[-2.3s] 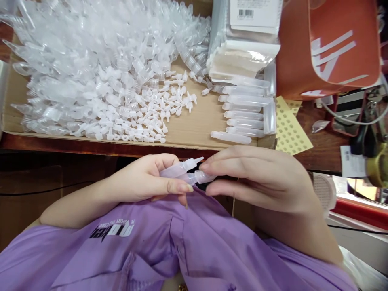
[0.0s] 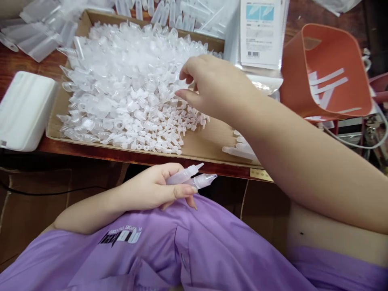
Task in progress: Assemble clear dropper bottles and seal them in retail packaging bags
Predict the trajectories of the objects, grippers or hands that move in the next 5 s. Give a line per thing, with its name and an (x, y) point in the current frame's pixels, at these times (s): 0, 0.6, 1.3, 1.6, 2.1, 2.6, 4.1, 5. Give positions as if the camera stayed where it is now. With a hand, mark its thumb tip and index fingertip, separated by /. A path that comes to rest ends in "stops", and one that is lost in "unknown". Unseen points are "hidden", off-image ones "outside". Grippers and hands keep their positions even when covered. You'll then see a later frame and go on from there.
pair of clear dropper bottles: (190, 178) (186, 176) (198, 186) (200, 188) (200, 191) (199, 188) (232, 153) (277, 172)
clear pointed bottle cap: hidden (195, 103) (212, 181) (218, 184) (217, 189) (213, 184) (231, 122) (290, 150)
clear retail bag with printed card: (262, 31) (262, 31) (262, 31) (262, 31) (262, 31) (262, 31) (262, 31) (263, 16)
left hand: (201, 187)/(188, 192) (198, 186)/(187, 198) (212, 199)/(203, 198) (216, 204)/(204, 204) (213, 205)/(202, 205) (210, 200)/(199, 201) (255, 148)/(252, 155) (271, 22)/(247, 23)
right hand: (181, 93)/(183, 87) (191, 112)/(189, 108) (212, 183)/(217, 183) (217, 192)/(212, 176) (211, 198)/(209, 180) (210, 195)/(207, 179) (239, 192)/(210, 165) (259, 183)/(236, 184)

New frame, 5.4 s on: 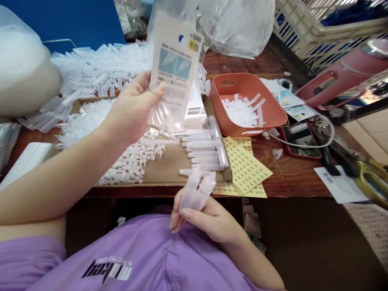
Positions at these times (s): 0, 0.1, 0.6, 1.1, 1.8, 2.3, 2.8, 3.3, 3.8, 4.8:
pair of clear dropper bottles: (196, 192) (183, 198) (157, 207) (151, 210) (150, 207) hidden hidden hidden hidden hidden
clear pointed bottle cap: (197, 171) (180, 176) (149, 190) hidden hidden hidden hidden hidden hidden hidden
clear retail bag with printed card: (175, 71) (172, 112) (143, 145) (139, 161) (144, 165) (148, 163) (144, 161) (147, 173) (158, 179) (158, 169)
white adhesive liner strip: hidden (154, 180) (169, 193) (162, 208) (164, 213) (154, 219) (150, 216) (152, 226) (152, 233) (157, 216)
left hand: (170, 87)/(175, 77) (163, 116)/(173, 103) (124, 145)/(145, 139) (137, 169)/(148, 163) (146, 168)/(158, 159) (153, 172)/(163, 161) (151, 175)/(160, 164) (154, 193)/(162, 181) (160, 203)/(171, 190) (161, 202)/(172, 195)
right hand: (180, 209)/(172, 211) (171, 221)/(167, 223) (154, 236)/(151, 243) (145, 223)/(141, 214) (149, 223)/(154, 163) (166, 186)/(160, 168) (170, 189)/(157, 169) (170, 206)/(162, 179) (171, 218)/(170, 190) (160, 233)/(154, 228)

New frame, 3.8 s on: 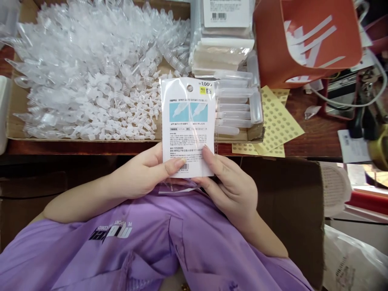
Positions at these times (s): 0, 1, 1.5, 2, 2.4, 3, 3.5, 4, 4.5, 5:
clear retail bag with printed card: (189, 129) (186, 116) (186, 116) (184, 120) (194, 132) (194, 131) (195, 130) (194, 131) (191, 131) (189, 129)
white adhesive liner strip: (179, 190) (177, 174) (176, 181) (366, 106) (321, 48) hidden hidden hidden hidden hidden
left hand: (189, 160)/(200, 144) (182, 159)/(193, 152) (183, 160)/(194, 150) (173, 158)/(181, 152) (184, 165)/(194, 155) (184, 165)/(192, 156) (183, 163)/(194, 153) (183, 166)/(191, 156) (184, 165)/(192, 161) (186, 165)/(196, 152)
right hand: (193, 175)/(206, 143) (183, 190)/(175, 185) (179, 183)/(177, 186) (347, 102)/(335, 114) (323, 17)/(327, 20) outside/(314, 1) outside outside/(338, 0) (207, 174)/(197, 153) (199, 171)/(191, 153)

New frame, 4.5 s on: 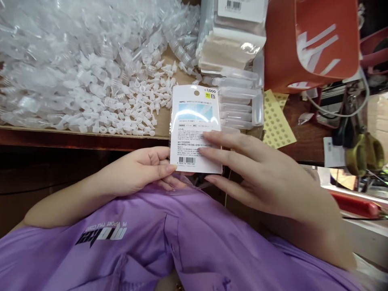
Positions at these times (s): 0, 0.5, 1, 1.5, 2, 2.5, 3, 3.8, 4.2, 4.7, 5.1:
clear retail bag with printed card: (196, 129) (194, 126) (196, 125) (194, 127) (194, 125) (205, 130) (206, 133) (206, 142) (203, 135) (206, 132) (206, 133)
left hand: (187, 166)/(195, 161) (189, 165)/(200, 152) (191, 163)/(194, 155) (185, 163)/(197, 156) (181, 157)/(194, 153) (191, 162)/(197, 155) (191, 159)/(202, 157) (190, 184)/(204, 179) (182, 179)/(203, 183) (186, 177)/(189, 184) (182, 170)/(188, 183)
right hand: (210, 175)/(201, 153) (200, 171)/(194, 153) (197, 172)/(192, 154) (195, 174)/(190, 157) (196, 172)/(189, 160) (197, 188)/(200, 172) (187, 188)/(184, 192) (195, 178)/(193, 180) (188, 162)/(192, 169) (190, 164)/(194, 172) (187, 162)/(191, 172)

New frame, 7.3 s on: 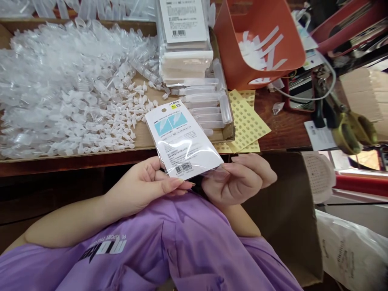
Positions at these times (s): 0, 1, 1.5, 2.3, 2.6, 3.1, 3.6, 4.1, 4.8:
clear retail bag with printed card: (182, 141) (179, 146) (177, 146) (171, 146) (169, 145) (171, 147) (180, 147) (198, 169) hidden
left hand: (189, 179)/(185, 169) (172, 180)/(174, 188) (185, 178)/(189, 167) (176, 176)/(173, 177) (173, 175)/(175, 168) (172, 187)/(172, 167) (168, 188)/(175, 171) (159, 186)/(162, 198) (94, 127)/(109, 121)
right hand: (219, 168)/(220, 163) (204, 180)/(204, 183) (202, 175)/(204, 183) (195, 169)/(196, 176) (198, 167)/(192, 174) (189, 174)/(189, 178) (179, 182)/(182, 177) (225, 192)/(215, 196) (210, 96)/(205, 99)

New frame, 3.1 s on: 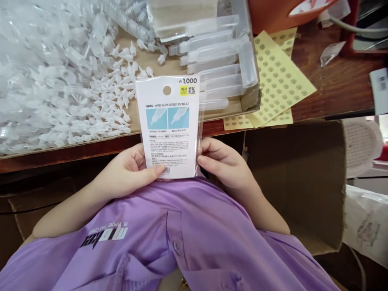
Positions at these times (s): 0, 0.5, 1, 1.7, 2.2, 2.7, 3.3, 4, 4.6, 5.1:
clear retail bag with printed card: (169, 127) (180, 126) (205, 152) hidden hidden hidden hidden hidden hidden hidden
clear bottle body: hidden hidden hidden hidden hidden (197, 68) (120, 142) (114, 160) (116, 150) (135, 153)
clear bottle body: hidden hidden hidden hidden hidden hidden (114, 136) (105, 156) (106, 150) (123, 153)
small white dropper nozzle: hidden hidden hidden hidden hidden hidden hidden hidden (104, 126) (125, 138)
left hand: (173, 175)/(174, 151) (168, 177)/(177, 156) (157, 176)/(163, 188) (52, 109)/(74, 100) outside outside (117, 152)/(128, 109) (115, 158)/(131, 153) (117, 155)/(133, 153) (137, 156)/(138, 169)
right hand: (194, 158)/(195, 162) (182, 169)/(186, 162) (243, 180)/(228, 185) (221, 43)/(213, 51) (204, 46)/(193, 41) unknown

